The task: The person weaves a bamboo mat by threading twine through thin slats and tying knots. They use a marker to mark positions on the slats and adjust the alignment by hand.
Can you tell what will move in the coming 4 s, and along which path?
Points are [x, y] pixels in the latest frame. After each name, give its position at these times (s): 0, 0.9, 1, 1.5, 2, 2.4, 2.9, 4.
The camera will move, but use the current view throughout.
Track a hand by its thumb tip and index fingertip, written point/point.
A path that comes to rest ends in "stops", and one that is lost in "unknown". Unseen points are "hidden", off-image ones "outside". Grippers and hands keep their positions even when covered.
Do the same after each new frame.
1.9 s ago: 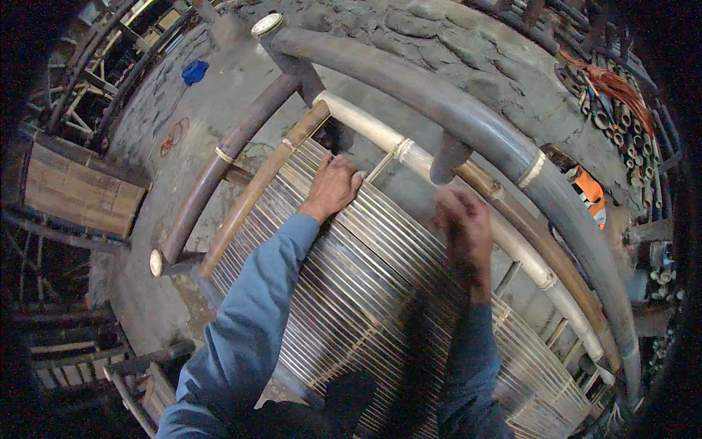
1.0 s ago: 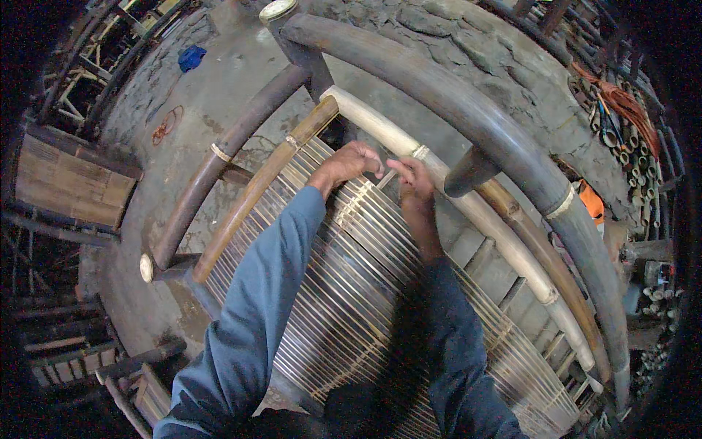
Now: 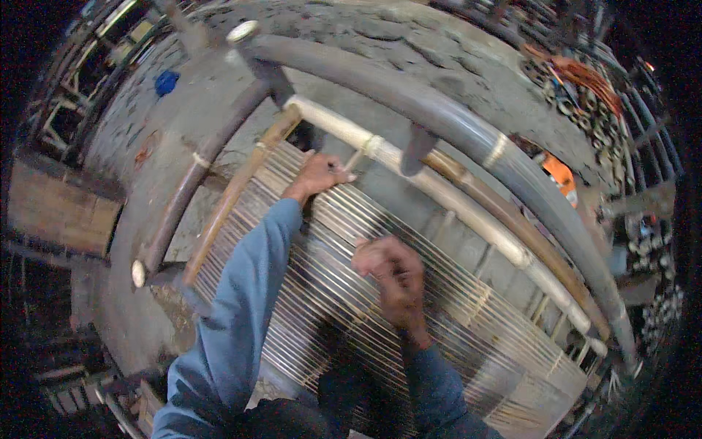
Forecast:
long thin bamboo slat: hidden hidden hidden [602, 400] [605, 390] [537, 325] [467, 262] [474, 271]
left hand: [346, 177]/[334, 173] [245, 250]/[249, 253] [247, 254]/[250, 257] [281, 220]/[278, 209] [527, 357]/[537, 331] [457, 216]/[469, 229] [340, 168]/[347, 167] [329, 160]/[316, 154]
right hand: [364, 264]/[363, 273] [572, 373]/[570, 369] [579, 396]/[578, 393] [601, 402]/[596, 402] [581, 363]/[584, 356] [530, 363]/[535, 334] [564, 357]/[566, 348] [548, 331]/[542, 335]

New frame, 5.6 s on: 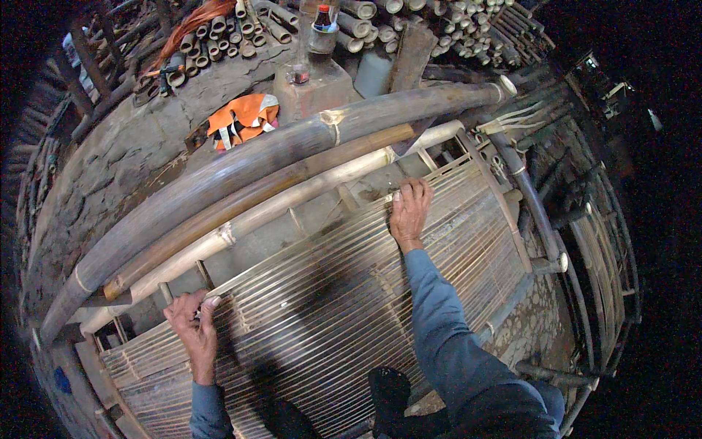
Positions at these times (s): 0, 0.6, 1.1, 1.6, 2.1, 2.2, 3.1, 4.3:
long thin bamboo slat: [313, 238] [310, 236] [286, 247] [309, 242] [309, 234] stops
thin binding twine: hidden hidden hidden [324, 241] [384, 262] [397, 254] [305, 234] [343, 254]
left hand: [213, 300]/[205, 298] [213, 293]/[208, 289] [224, 284]/[221, 275] [306, 244]/[301, 240] [304, 237]/[297, 232] [307, 235]/[300, 231] [296, 239]/[293, 234] [298, 244]/[290, 220]
right hand: [394, 194]/[401, 186] [399, 191]/[406, 178] [365, 221]/[368, 219] [346, 250]/[344, 242] [406, 268]/[406, 269] [428, 259]/[425, 257] [311, 228]/[305, 223] [364, 243]/[353, 233]

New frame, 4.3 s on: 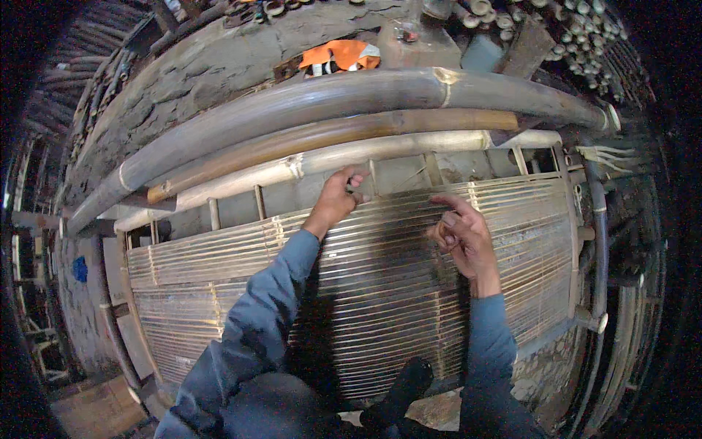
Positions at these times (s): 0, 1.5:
left hand: [367, 200]/[366, 173] [384, 223]/[389, 207]
right hand: [439, 221]/[429, 207] [539, 228]/[540, 229]

